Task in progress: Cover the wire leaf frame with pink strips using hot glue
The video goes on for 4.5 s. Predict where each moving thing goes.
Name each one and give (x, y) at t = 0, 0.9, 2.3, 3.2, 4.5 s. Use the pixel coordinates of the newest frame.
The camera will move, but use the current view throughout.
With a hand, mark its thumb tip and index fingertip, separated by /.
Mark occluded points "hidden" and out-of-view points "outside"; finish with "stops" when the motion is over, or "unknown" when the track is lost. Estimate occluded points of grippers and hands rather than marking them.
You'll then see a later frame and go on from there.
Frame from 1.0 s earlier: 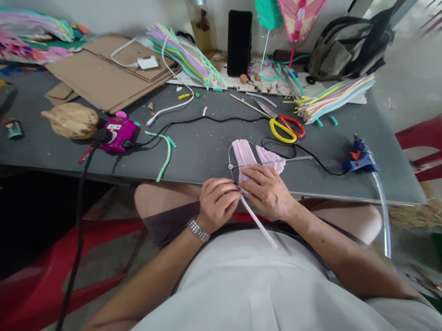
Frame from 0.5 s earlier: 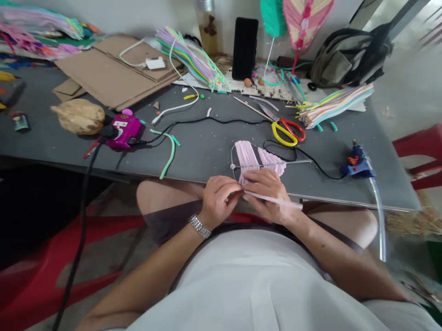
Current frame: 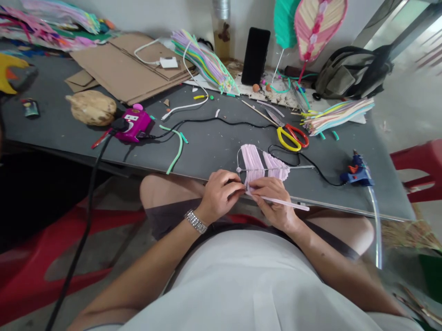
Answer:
wire leaf frame with pink strips: (260, 169) (309, 171) (267, 200) (269, 201) (299, 207)
long pink strip: (278, 201) (436, 160) (319, 151) (321, 147) (330, 175)
left hand: (243, 188)/(244, 188) (271, 183)/(282, 184) (276, 174)/(276, 172) (287, 175)/(284, 176) (311, 181)/(306, 184)
right hand: (254, 196)/(252, 198) (343, 159)/(337, 159) (292, 170)/(290, 171) (295, 175)/(296, 174) (321, 189)/(319, 189)

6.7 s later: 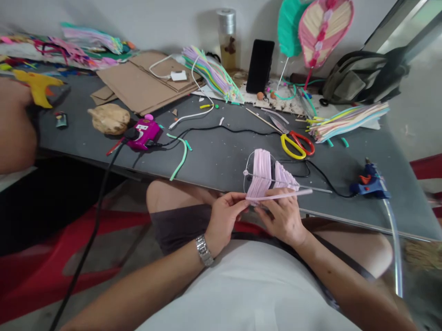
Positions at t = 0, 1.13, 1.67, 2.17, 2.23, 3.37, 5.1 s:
wire leaf frame with pink strips: (268, 179) (269, 179) (266, 177) (268, 179) (270, 179) (266, 177) (260, 172)
long pink strip: (279, 196) (275, 222) (268, 220) (273, 218) (276, 220) (272, 244) (257, 238)
blue hot glue gun: (372, 183) (372, 183) (374, 177) (413, 178) (423, 174) (279, 194) (283, 206)
left hand: (253, 201)/(248, 198) (250, 203)/(250, 203) (249, 202)/(250, 203) (250, 201)/(251, 203) (250, 201)/(251, 203) (259, 210)/(254, 207) (258, 203)/(250, 205)
right hand: (258, 207)/(258, 203) (370, 188)/(364, 198) (362, 172)/(361, 186) (403, 178)/(393, 187) (401, 181)/(396, 188) (272, 206)/(269, 205) (278, 214)/(279, 213)

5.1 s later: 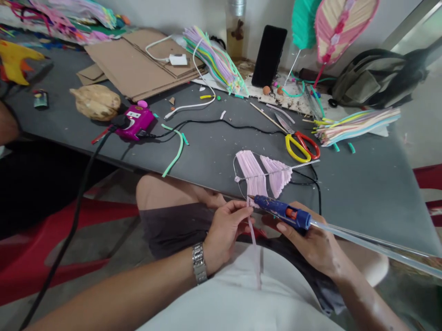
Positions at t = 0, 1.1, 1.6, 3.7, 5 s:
long pink strip: (255, 246) (262, 249) (262, 250) stops
blue hot glue gun: (285, 213) (278, 226) (278, 228) (371, 210) (371, 210)
right hand: (278, 223)/(279, 220) (278, 233)/(282, 234) (277, 235)/(280, 233) (371, 222)/(378, 230) (264, 213)/(254, 212)

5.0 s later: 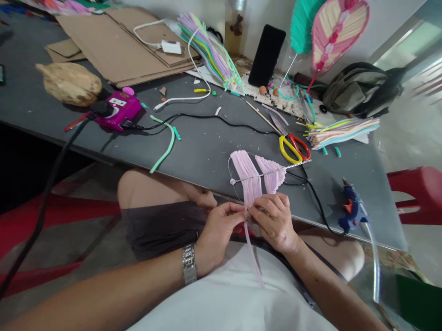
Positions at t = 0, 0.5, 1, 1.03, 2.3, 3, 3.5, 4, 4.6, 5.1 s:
wire leaf frame with pink strips: (256, 177) (256, 176) (257, 176) (256, 176) (257, 175) (258, 175) (257, 175) (260, 178) (334, 162) (346, 229)
long pink strip: (253, 252) (250, 252) (260, 244) (269, 240) (276, 188) (269, 179) (257, 174) (261, 173) hidden hidden
left hand: (258, 211)/(247, 213) (255, 211)/(246, 214) (254, 211)/(246, 210) (254, 211)/(246, 210) (254, 205)/(249, 205) (251, 202)/(249, 209) (247, 205)/(246, 209) (246, 206)/(244, 210) (243, 201)/(241, 195) (216, 168)/(215, 213)
right hand: (257, 212)/(247, 211) (256, 211)/(246, 210) (253, 210)/(247, 208) (253, 211)/(247, 209) (251, 195)/(253, 206) (251, 193)/(254, 205) (253, 191)/(257, 200) (265, 203)/(264, 207) (391, 193)/(388, 192) outside/(414, 246)

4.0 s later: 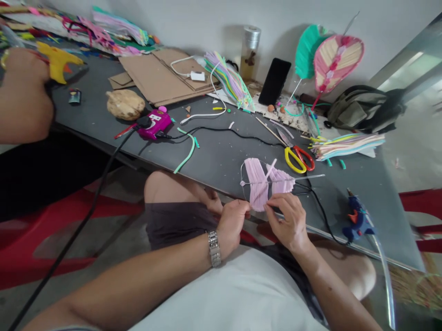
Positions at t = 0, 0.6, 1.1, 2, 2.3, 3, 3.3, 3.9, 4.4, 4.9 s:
wire leaf frame with pink strips: (265, 183) (322, 166) (326, 214) (284, 216) (287, 216) (292, 217) (294, 218) stops
left hand: (252, 208)/(250, 212) (249, 196)/(248, 194) (235, 157)/(229, 194) (259, 180)/(254, 171) (261, 181)/(254, 171) (272, 183)/(263, 170) (276, 184)/(265, 171) (276, 184)/(264, 171) (276, 185)/(265, 173) (264, 176)/(262, 177)
right hand: (270, 206)/(268, 209) (370, 192)/(368, 191) (405, 248)/(390, 235) (361, 230)/(358, 233) (366, 238)/(365, 240) (360, 232)/(352, 219) (339, 235)/(336, 225) (334, 230)/(328, 227) (343, 228)/(339, 229) (338, 225)/(336, 225)

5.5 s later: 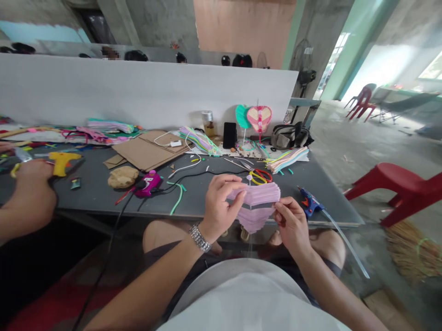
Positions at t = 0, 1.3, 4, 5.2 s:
wire leaf frame with pink strips: (254, 204) (243, 209) (224, 201) (221, 200)
red and yellow scissors: (257, 175) hidden hidden (246, 229)
left hand: (243, 192)/(247, 189) (263, 185)/(263, 189) (217, 221)/(217, 227) (215, 222)/(217, 225)

